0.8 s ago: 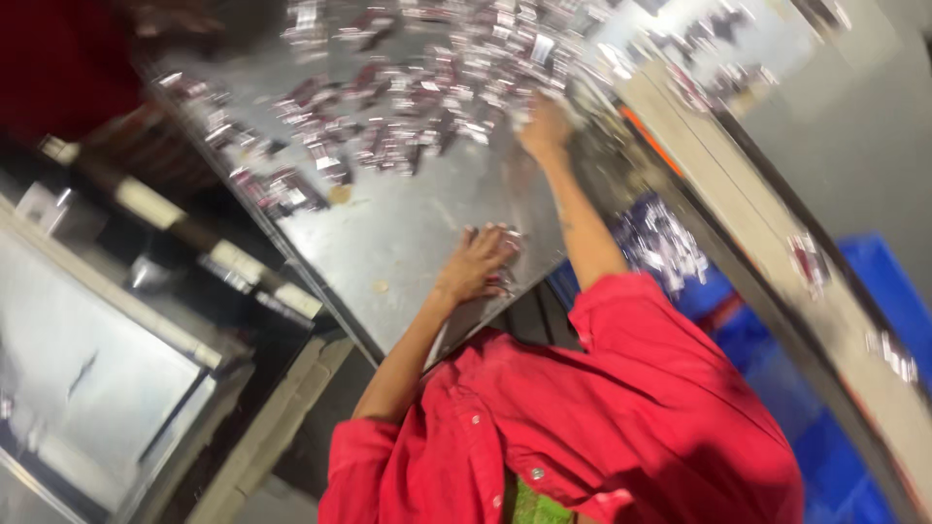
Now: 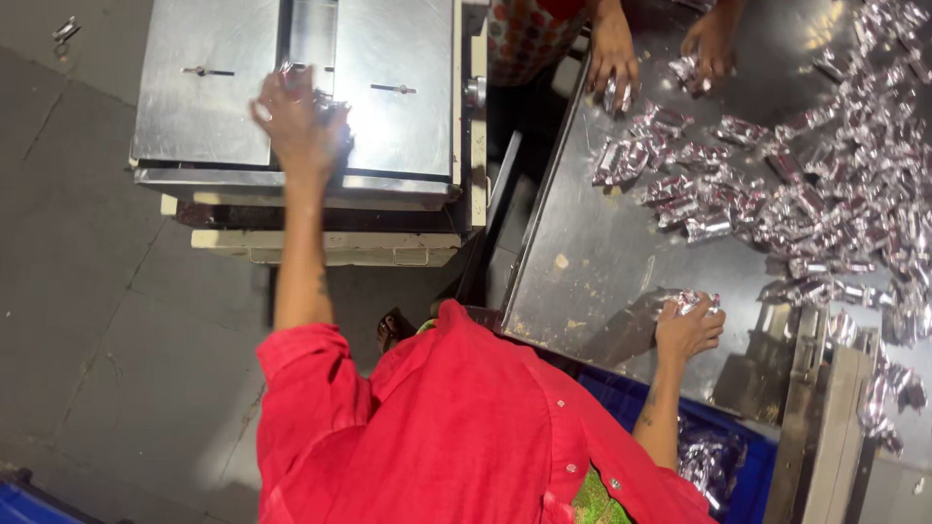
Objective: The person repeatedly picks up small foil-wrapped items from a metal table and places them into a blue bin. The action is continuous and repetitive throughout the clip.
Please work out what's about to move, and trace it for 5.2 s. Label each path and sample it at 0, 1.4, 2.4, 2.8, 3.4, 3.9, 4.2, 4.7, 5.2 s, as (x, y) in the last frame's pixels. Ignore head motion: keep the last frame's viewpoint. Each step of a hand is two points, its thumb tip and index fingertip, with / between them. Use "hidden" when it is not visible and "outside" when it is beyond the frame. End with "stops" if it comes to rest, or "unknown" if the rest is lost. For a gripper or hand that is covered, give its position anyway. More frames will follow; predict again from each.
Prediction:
bunch of foil-wrapped bars: (313, 102) (319, 39) hidden hidden hidden hidden hidden hidden hidden
bunch of foil-wrapped bars: (690, 304) (552, 232) (606, 287) (585, 277) (309, 91) (309, 101) hidden hidden hidden
red and silver foil-wrapped bar: hidden (706, 233) (706, 233) (689, 231) (649, 246) (604, 267) (620, 284) (649, 291) (656, 287)
joined pair of foil-wrapped bars: hidden hidden hidden hidden hidden (532, 302) (560, 307) (590, 292) hidden
left hand: (352, 108)/(314, 75) (545, 247)/(541, 213) (571, 301)/(613, 264) (570, 305)/(595, 266) (334, 95)/(273, 59) (533, 225)/(518, 173) (574, 298)/(577, 258) (589, 189)/(591, 177) (612, 163)/(622, 145)
right hand: (672, 297)/(707, 287) (615, 220)/(621, 202) (590, 297)/(622, 252) (670, 241)/(710, 172) (627, 253)/(674, 229) (584, 284)/(627, 249) (587, 307)/(631, 265) (600, 304)/(602, 287) (679, 482)/(708, 486)

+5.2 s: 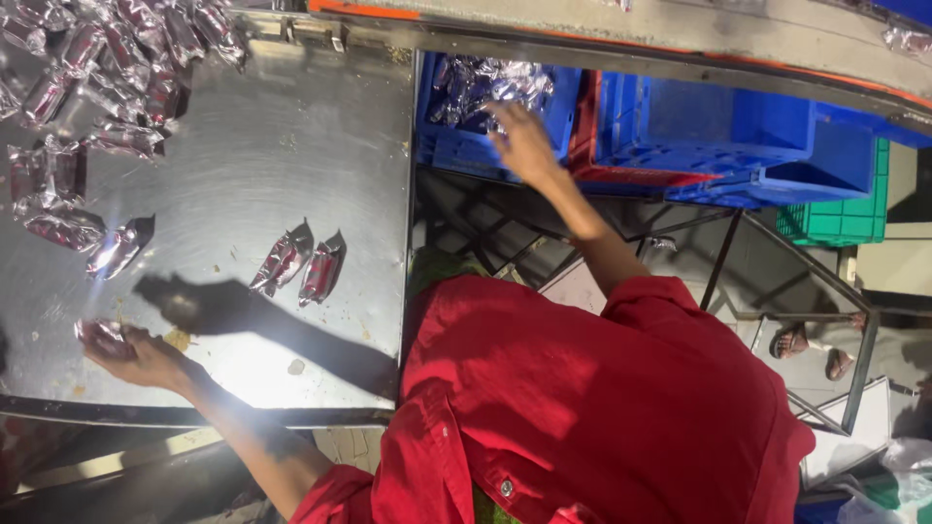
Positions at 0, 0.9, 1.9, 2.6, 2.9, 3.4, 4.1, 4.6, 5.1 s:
handful of foil-wrapped bars: (105, 339) (126, 254) outside outside hidden hidden hidden hidden hidden
bunch of foil-wrapped bars: hidden (62, 105) (272, 116) (282, 329) (294, 316) (263, 343) outside hidden hidden
bunch of foil-wrapped bars: hidden hidden hidden (205, 99) (205, 99) (186, 123) (315, 130) (252, 240) (262, 440)
left hand: (124, 317)/(90, 318) (157, 215)/(96, 210) outside (331, 335)/(245, 321) (343, 330)/(273, 315) (303, 331)/(249, 334) outside (284, 249)/(191, 276) (245, 451)/(231, 431)
right hand: (485, 135)/(482, 104) (38, 146)/outside (266, 140)/(223, 89) (322, 333)/(294, 340) (224, 199)/(164, 164) (174, 157)/(163, 118) (320, 160)/(281, 99) (287, 241)/(216, 184) (93, 269)/(2, 215)

